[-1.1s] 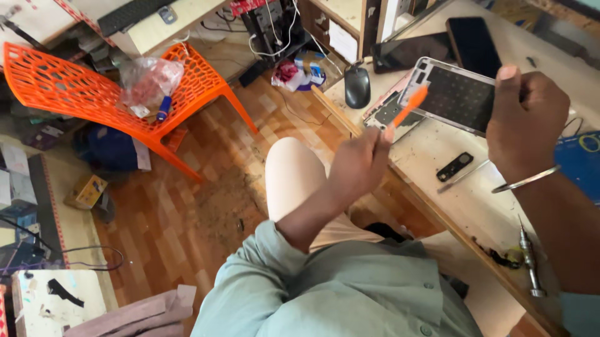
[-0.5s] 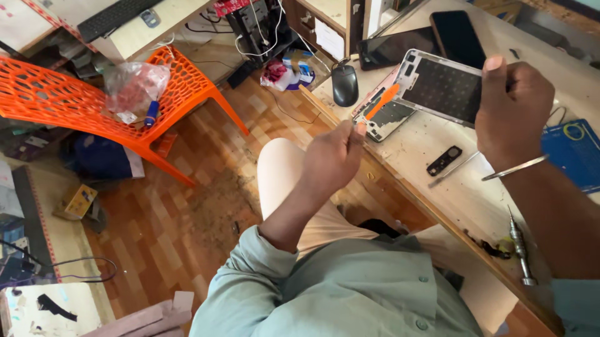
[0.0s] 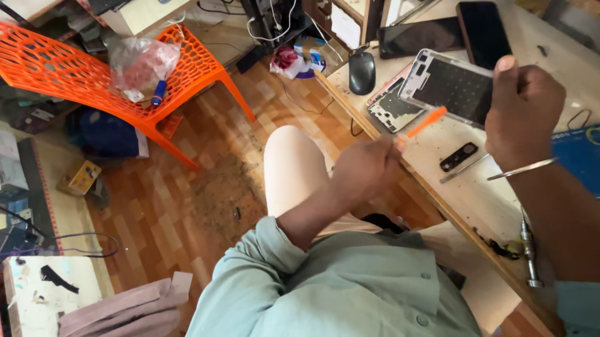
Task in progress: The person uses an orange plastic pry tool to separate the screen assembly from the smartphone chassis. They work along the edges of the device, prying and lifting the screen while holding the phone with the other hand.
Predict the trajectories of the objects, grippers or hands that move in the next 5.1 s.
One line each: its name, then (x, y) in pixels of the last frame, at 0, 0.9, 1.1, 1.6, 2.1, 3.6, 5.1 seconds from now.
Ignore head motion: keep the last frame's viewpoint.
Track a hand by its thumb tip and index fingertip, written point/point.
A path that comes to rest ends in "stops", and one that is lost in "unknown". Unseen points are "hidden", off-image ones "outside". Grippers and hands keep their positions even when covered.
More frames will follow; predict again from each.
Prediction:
orange plastic brush-like tool: (422, 124) (418, 136) (408, 133) (401, 131) (396, 129) (415, 150) (438, 145)
smartphone screen frame assembly: (454, 89) (431, 107) (437, 104) (435, 111) (439, 107) (407, 109) (430, 105)
left hand: (397, 138)/(384, 146) (395, 149)/(379, 160) (389, 146)/(368, 158) (394, 141)/(359, 147) (388, 140)/(355, 151) (406, 155)/(370, 165) (428, 154)/(395, 163)
right hand: (508, 66)/(503, 100) (475, 84)/(475, 105) (479, 78)/(477, 96) (466, 81)/(471, 102) (472, 78)/(478, 100) (456, 82)/(454, 102) (470, 75)/(468, 97)

